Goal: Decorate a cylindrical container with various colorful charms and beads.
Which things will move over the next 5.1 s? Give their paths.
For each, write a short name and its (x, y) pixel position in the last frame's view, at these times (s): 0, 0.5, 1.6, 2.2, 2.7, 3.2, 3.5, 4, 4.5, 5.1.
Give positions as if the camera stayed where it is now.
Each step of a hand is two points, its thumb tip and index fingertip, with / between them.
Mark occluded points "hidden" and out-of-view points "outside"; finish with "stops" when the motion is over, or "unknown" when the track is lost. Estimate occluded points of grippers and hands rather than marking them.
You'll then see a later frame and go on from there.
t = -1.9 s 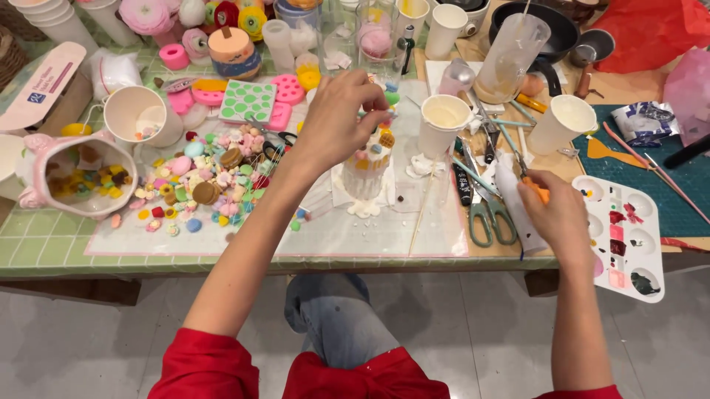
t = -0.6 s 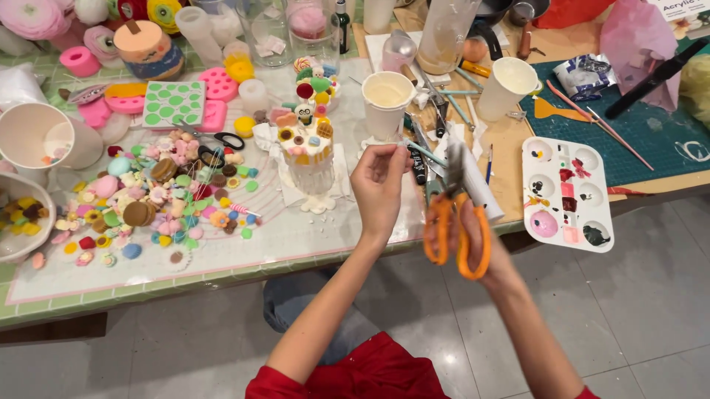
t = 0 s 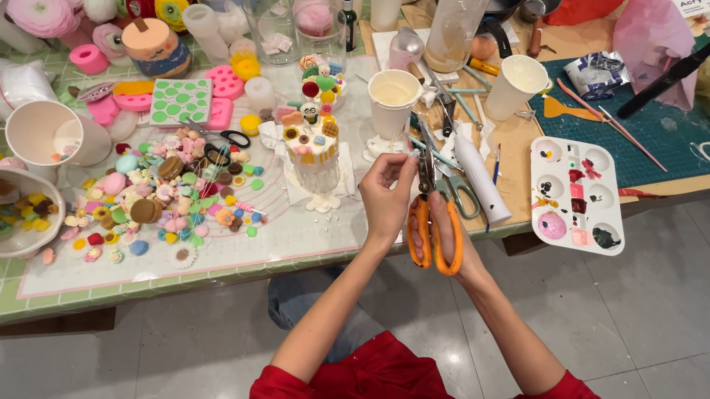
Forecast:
orange-handled scissors: (432, 208) (449, 199) (470, 172) stops
small pale blue charm: (416, 153) (414, 153) (337, 108) (333, 114) (333, 115) (334, 116) (336, 116) (338, 119) stops
left hand: (413, 160)/(411, 161) (410, 161)/(406, 159) (330, 117)/(324, 110) (328, 123)/(323, 115) (327, 122)/(323, 115) (325, 121)/(324, 115) (327, 119)/(328, 115) (328, 122)/(330, 117) (272, 126)/(266, 118) (235, 179)/(233, 170)
right hand: (439, 191)/(414, 217) (430, 205)/(438, 198) (589, 218)/(593, 208) (389, 130)/(386, 112) (340, 119)/(337, 111) (338, 122)/(338, 116) (338, 122)/(338, 116) (338, 124)/(337, 119) (347, 127)/(344, 122) (346, 126)/(345, 123)

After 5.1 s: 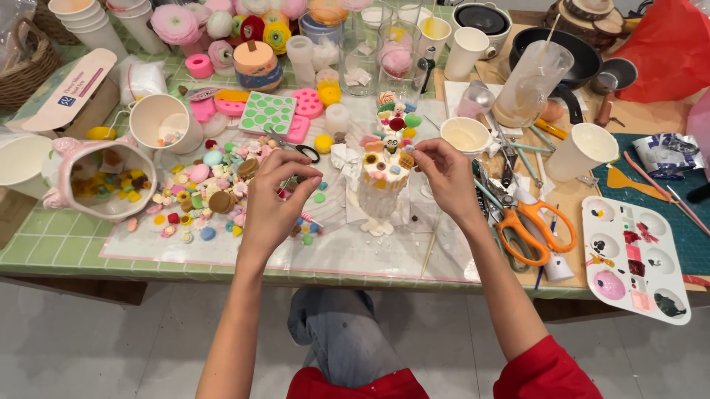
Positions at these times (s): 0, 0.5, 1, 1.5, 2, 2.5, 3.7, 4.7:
left hand: (316, 182)/(315, 174) (299, 200)/(298, 193) (290, 210)/(291, 203) (293, 216)/(293, 209) (255, 209)/(251, 210) (268, 214)/(260, 214) stops
right hand: (415, 154)/(413, 152) (424, 154)/(422, 145) (418, 153)/(417, 145) (417, 154)/(412, 144) (479, 237)/(480, 228) (452, 265)/(452, 250) (417, 159)/(418, 152) (421, 151)/(423, 148)

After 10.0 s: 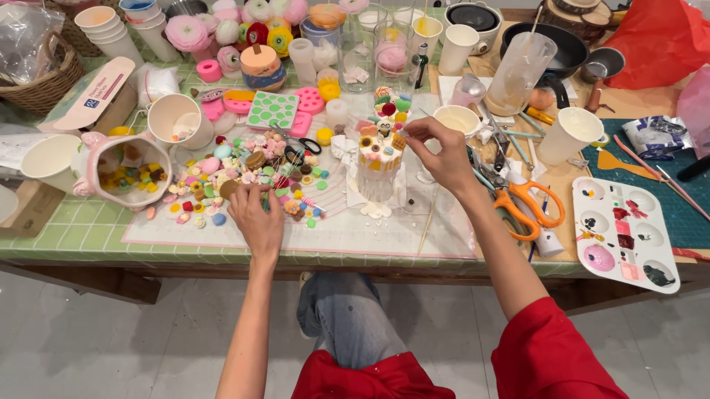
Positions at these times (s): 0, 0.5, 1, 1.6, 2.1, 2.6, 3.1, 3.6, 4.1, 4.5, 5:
small pale blue charm: (402, 132) (401, 131) (417, 120) (419, 187) (414, 195) (413, 197) (414, 198) (414, 198) (434, 126) (411, 123) (404, 124)
left hand: (272, 193)/(269, 190) (271, 193)/(269, 191) (269, 191)/(265, 189) (408, 200)/(405, 193) (405, 205)/(399, 203) (404, 207)/(398, 206) (402, 209)/(397, 208) (404, 208)/(398, 207) (364, 196)/(355, 178) (304, 207)/(296, 198) (311, 210)/(305, 202)
right hand: (407, 140)/(407, 128) (406, 140)/(408, 130) (419, 131)/(421, 114) (424, 198)/(419, 179) (419, 206)/(415, 194) (419, 207)/(414, 196) (424, 205)/(414, 195) (424, 203)/(415, 195) (440, 130)/(435, 126) (418, 126)/(414, 121) (411, 126)/(408, 120)

